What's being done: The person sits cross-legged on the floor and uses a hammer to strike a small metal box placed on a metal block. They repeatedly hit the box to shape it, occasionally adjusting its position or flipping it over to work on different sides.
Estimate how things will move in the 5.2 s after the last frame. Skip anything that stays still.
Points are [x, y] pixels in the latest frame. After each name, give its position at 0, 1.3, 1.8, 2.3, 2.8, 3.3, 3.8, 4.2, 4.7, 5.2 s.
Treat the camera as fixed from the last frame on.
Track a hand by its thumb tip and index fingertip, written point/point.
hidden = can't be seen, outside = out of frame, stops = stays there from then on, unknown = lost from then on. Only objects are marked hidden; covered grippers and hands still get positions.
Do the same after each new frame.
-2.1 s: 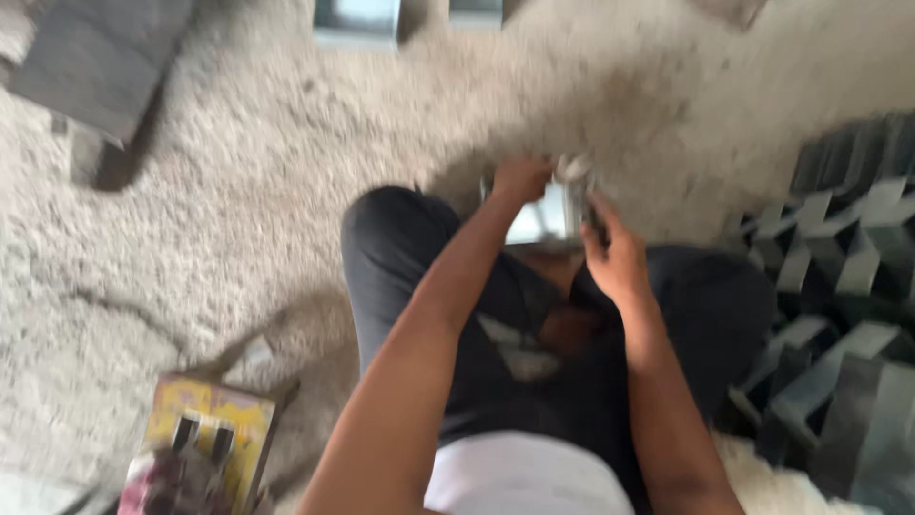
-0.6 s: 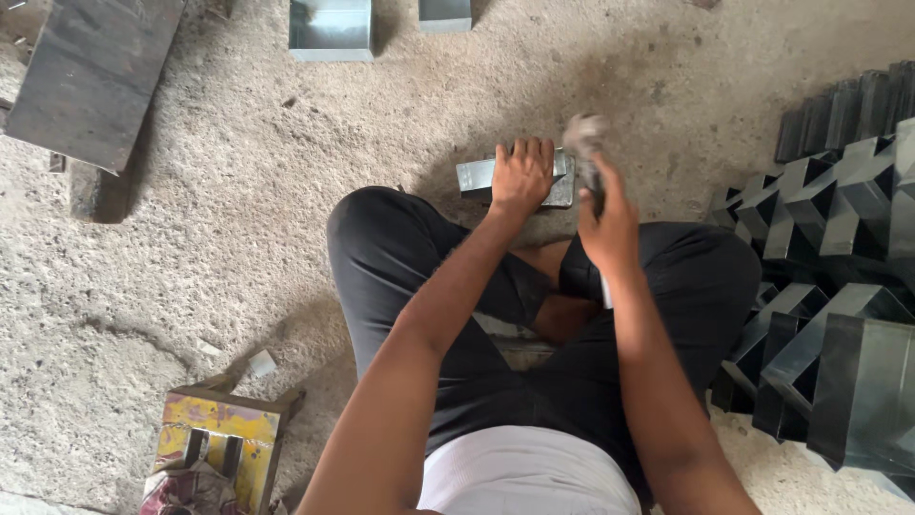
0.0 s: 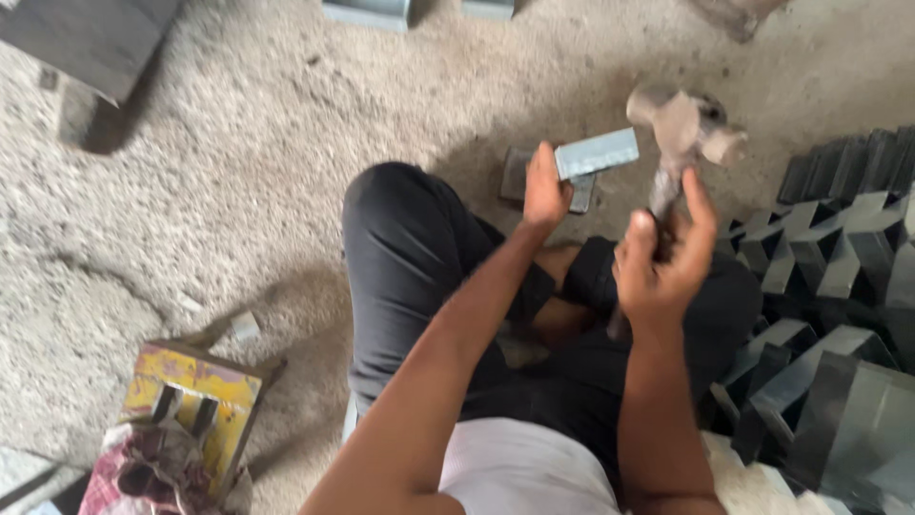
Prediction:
ball-peen hammer: [665, 186] [611, 198] [601, 239] [608, 231] [643, 199] [614, 224] [674, 189] [630, 191] [612, 231] [619, 229]
small sheet-metal box: [593, 157] [594, 164] [531, 175] [526, 167] [536, 182] [537, 177] [536, 165] [534, 165] [528, 157] [523, 162]
left hand: [561, 184]/[557, 156] [561, 186]/[559, 160] [511, 156]/[508, 102] [511, 157]/[497, 129] [520, 160]/[524, 120] [520, 153]/[529, 125] [554, 155]/[562, 140] [557, 154]/[560, 140] [542, 142]/[554, 115] [567, 159]/[559, 158]
right hand: [637, 216]/[681, 173] [601, 212]/[618, 176] [597, 238]/[613, 209] [594, 240]/[615, 214] [630, 210]/[657, 191] [605, 224]/[623, 199] [653, 199]/[691, 171] [619, 201]/[637, 169] [602, 228]/[619, 204] [613, 225]/[630, 198]

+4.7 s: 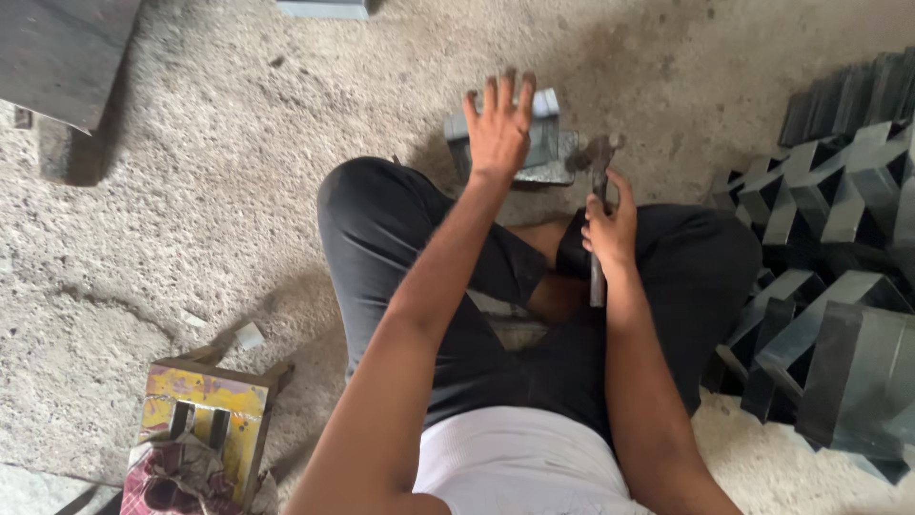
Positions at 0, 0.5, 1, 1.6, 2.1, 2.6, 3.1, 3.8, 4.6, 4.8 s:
ball-peen hammer: [599, 200] [603, 198] [603, 210] [633, 232] [566, 199] [599, 206] [577, 214] [550, 230] [544, 209] [533, 287]
small sheet-metal box: [503, 132] [495, 138] [507, 151] [579, 133] [580, 131] [567, 151] [500, 159] outside outside outside
small sheet-metal box: [861, 386] [861, 386] [861, 386] [861, 386] [861, 386] [861, 386] [861, 386] [861, 386] [800, 374] [695, 266]
left hand: [516, 114]/[524, 84] [545, 129]/[537, 129] [550, 112]/[532, 121] [523, 126]/[529, 134] [526, 127]/[532, 145] [524, 138]/[523, 141] [526, 138]/[521, 120] [455, 115]/[409, 80] [765, 371]/[784, 378] [671, 279]/[692, 261]
right hand: [588, 198]/[604, 170] [596, 194]/[612, 163] [590, 210]/[610, 179] [597, 247]/[637, 226] [561, 217]/[575, 184] [587, 215]/[606, 181] [571, 205]/[583, 191] [537, 220]/[560, 203] [527, 219]/[545, 205] [541, 210]/[562, 191]

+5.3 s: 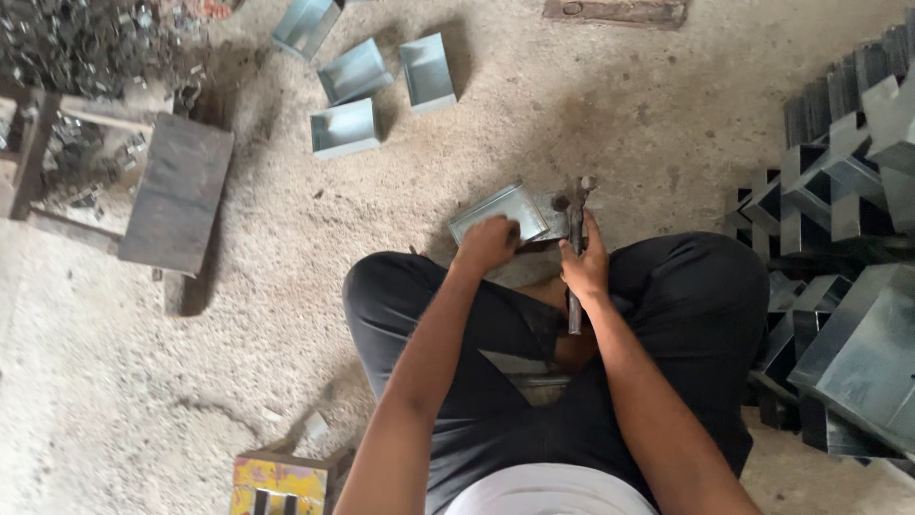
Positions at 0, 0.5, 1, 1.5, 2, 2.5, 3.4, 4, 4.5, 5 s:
ball-peen hammer: [576, 237] [569, 219] [580, 203] [566, 223] [601, 222] [582, 187] [568, 202] [566, 191] [502, 210] [533, 210]
small sheet-metal box: [497, 222] [521, 228] [528, 225] [534, 231] [520, 199] [517, 198] [520, 203] [559, 178] [574, 179] [563, 176]
left hand: [513, 240]/[513, 230] [511, 208]/[536, 186] [520, 200]/[541, 180] [526, 201]/[543, 182] [529, 193]/[550, 165] [530, 190]/[532, 176] [531, 191]/[533, 181] [522, 204]/[513, 187] [539, 210]/[522, 189] [529, 208]/[517, 188]
right hand: [561, 243]/[584, 210] [556, 237]/[572, 200] [573, 217]/[581, 177] [563, 241]/[566, 200] [589, 225]/[615, 192] [580, 203]/[592, 172] [565, 206]/[569, 181] [552, 228]/[581, 180] [502, 233]/[506, 195] [529, 222]/[534, 185]

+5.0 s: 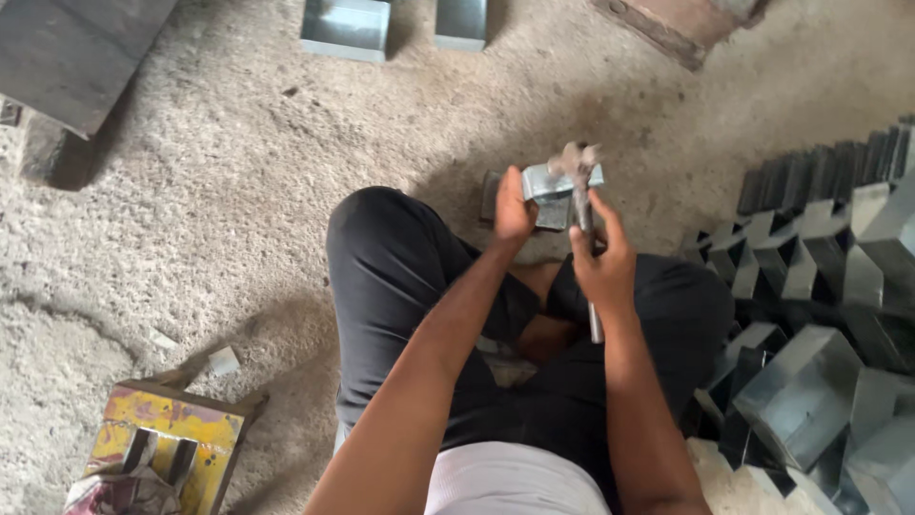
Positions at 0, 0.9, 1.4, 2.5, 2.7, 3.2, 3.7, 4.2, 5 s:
ball-peen hammer: [583, 215] [587, 245] [606, 210] [752, 270] [703, 277] [614, 269] [618, 269] [621, 247] [603, 237]
small sheet-metal box: [560, 182] [511, 194] [521, 204] [578, 184] [577, 187] [574, 187] [527, 166] [522, 211] [540, 177]
left hand: [529, 204]/[526, 181] [488, 189]/[475, 153] [503, 191]/[510, 151] [534, 163]/[532, 187] [532, 166]/[531, 187] [547, 172]/[540, 180] [532, 174]/[553, 135] [534, 184]/[548, 169] [553, 180]/[578, 161]
right hand: [574, 226]/[594, 190] [579, 247]/[591, 217] [599, 220]/[615, 202] [701, 288]/[758, 275] [658, 286]/[707, 272] [603, 273]/[622, 248] [611, 271]/[625, 250] [610, 251]/[629, 226] [592, 234]/[608, 213]

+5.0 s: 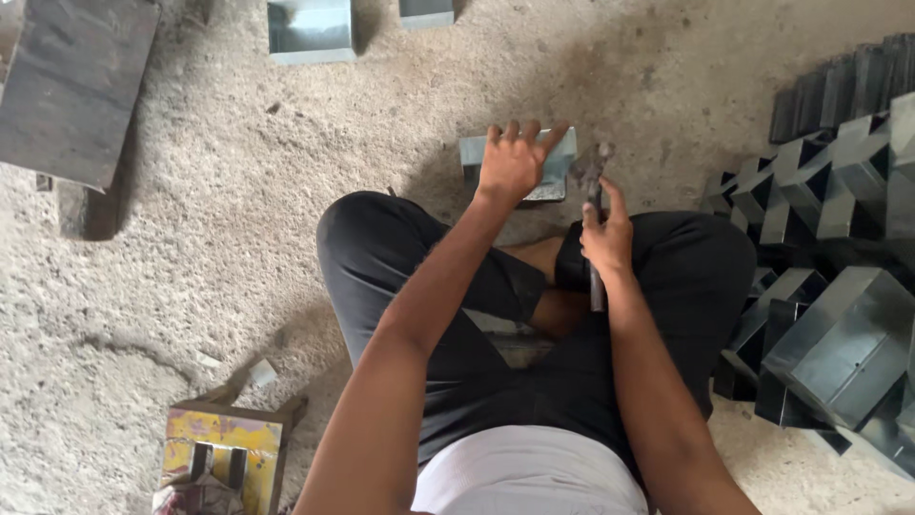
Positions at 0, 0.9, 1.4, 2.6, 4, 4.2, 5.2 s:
ball-peen hammer: [595, 207] [621, 180] [615, 196] [517, 188] [652, 163] [611, 184] [552, 183]
small sheet-metal box: [518, 154] [514, 169] [517, 180] [544, 149] [524, 158] [514, 156] [492, 191]
left hand: [532, 155]/[556, 129] [534, 156]/[534, 151] [537, 155]/[537, 150] [519, 181]/[507, 162] [490, 175]/[485, 145] [487, 170]/[480, 139] [465, 167]/[462, 135]
right hand: [582, 207]/[598, 180] [612, 188]/[632, 153] [599, 191]/[611, 163] [508, 208]/[517, 168] [634, 193]/[671, 152] [598, 185]/[617, 147] [548, 201]/[556, 172]

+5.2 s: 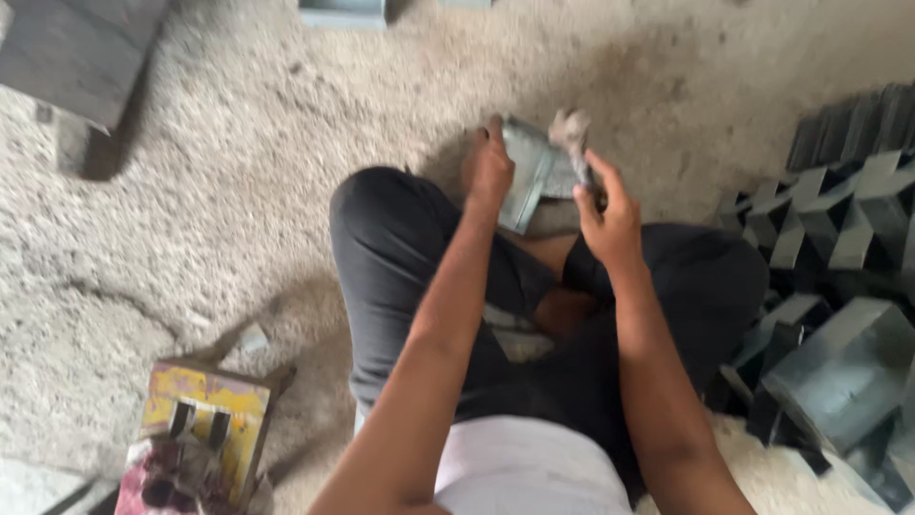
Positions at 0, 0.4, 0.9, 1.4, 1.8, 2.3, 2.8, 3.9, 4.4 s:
ball-peen hammer: [583, 172] [601, 188] [622, 201] [758, 291] [628, 209] [628, 194] [624, 177] [599, 216] [556, 200]
small sheet-metal box: [516, 175] [519, 179] [555, 115] [587, 152] [569, 145] [523, 121] [540, 176] [514, 93] outside
left hand: [492, 147]/[492, 113] [496, 149]/[497, 107] [556, 143]/[552, 131] [539, 126]/[543, 153] [533, 127]/[540, 150] [556, 144]/[549, 131] [512, 145]/[499, 131] [482, 105]/[449, 96] [710, 288]/[731, 246]
right hand: [578, 190]/[589, 160] [588, 190]/[607, 161] [608, 206]/[635, 178] [679, 291]/[685, 269] [607, 237]/[637, 204] [613, 203]/[638, 176] [607, 199]/[633, 175] [588, 216]/[609, 200] [538, 213]/[561, 199]

